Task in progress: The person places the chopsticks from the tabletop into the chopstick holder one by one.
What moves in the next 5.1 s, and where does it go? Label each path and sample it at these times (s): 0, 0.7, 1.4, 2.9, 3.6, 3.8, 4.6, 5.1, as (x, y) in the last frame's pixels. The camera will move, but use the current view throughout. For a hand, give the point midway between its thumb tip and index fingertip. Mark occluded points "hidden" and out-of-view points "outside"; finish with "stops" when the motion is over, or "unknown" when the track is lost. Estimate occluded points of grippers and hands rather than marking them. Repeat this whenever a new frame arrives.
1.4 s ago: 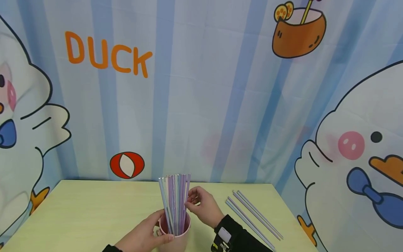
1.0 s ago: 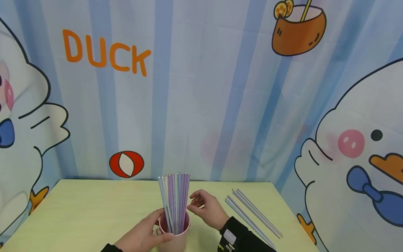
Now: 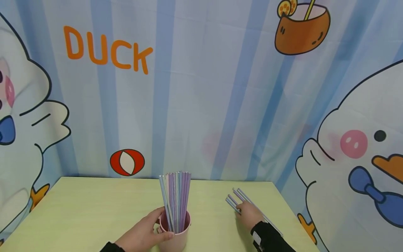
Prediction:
blue chopstick: (248, 223) (248, 223) (239, 227) (216, 205) (208, 179) (206, 177) (192, 193) (189, 201)
right hand: (233, 207) (235, 210) (226, 213) (210, 185) (210, 163) (209, 161) (195, 174) (190, 187)

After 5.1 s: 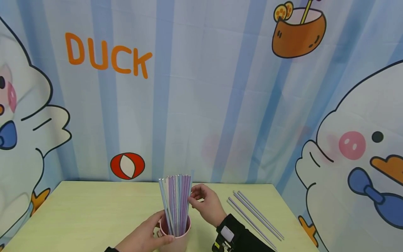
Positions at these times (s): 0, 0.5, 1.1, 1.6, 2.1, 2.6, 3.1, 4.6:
pale green chopstick: (251, 225) (251, 225) (251, 225) (251, 225) (251, 225) (250, 225) (244, 228) (218, 214)
right hand: (190, 189) (189, 196) (198, 199) (223, 203) (235, 207) (236, 210) (232, 212) (211, 194)

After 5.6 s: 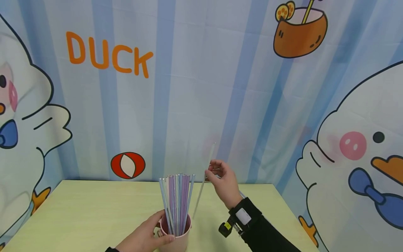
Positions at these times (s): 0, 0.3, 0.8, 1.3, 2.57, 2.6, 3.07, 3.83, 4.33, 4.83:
pale green chopstick: (203, 182) (200, 185) (193, 196) (190, 203) (189, 207) stops
purple chopstick: (253, 223) (253, 223) (253, 223) (253, 223) (253, 223) (253, 223) (253, 223) (251, 224) (246, 225) (241, 226)
right hand: (206, 165) (203, 167) (197, 177) (191, 191) (212, 198) (214, 199) (238, 203) (239, 208) (236, 208) (229, 210)

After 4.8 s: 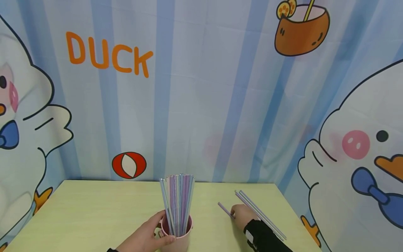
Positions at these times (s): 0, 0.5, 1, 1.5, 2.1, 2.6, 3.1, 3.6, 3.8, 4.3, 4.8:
purple chopstick: (242, 226) (234, 225) (222, 210) (213, 192) (203, 179) (197, 185) (193, 196) (191, 202) (191, 205) stops
right hand: (230, 210) (225, 208) (215, 192) (211, 174) (206, 163) (200, 169) (196, 180) (193, 190) (192, 193) (192, 197) (214, 197)

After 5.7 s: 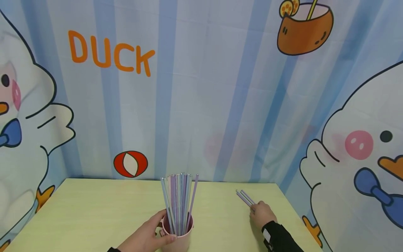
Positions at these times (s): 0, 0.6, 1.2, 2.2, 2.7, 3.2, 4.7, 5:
purple chopstick: (260, 216) (260, 217) (253, 221) (230, 221) (220, 211) (212, 193) (196, 194) (194, 199)
right hand: (247, 204) (248, 207) (243, 208) (221, 209) (215, 195) (211, 179) (198, 181) (195, 188)

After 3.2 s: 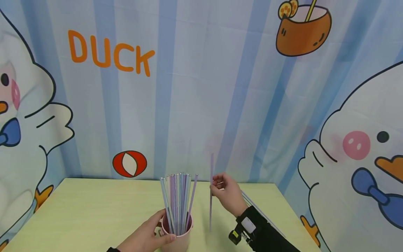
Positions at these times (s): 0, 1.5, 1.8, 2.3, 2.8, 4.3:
purple chopstick: (211, 193) (195, 194) (193, 199) (190, 205) stops
right hand: (210, 179) (197, 181) (195, 188) (191, 196) (192, 200) (247, 204)

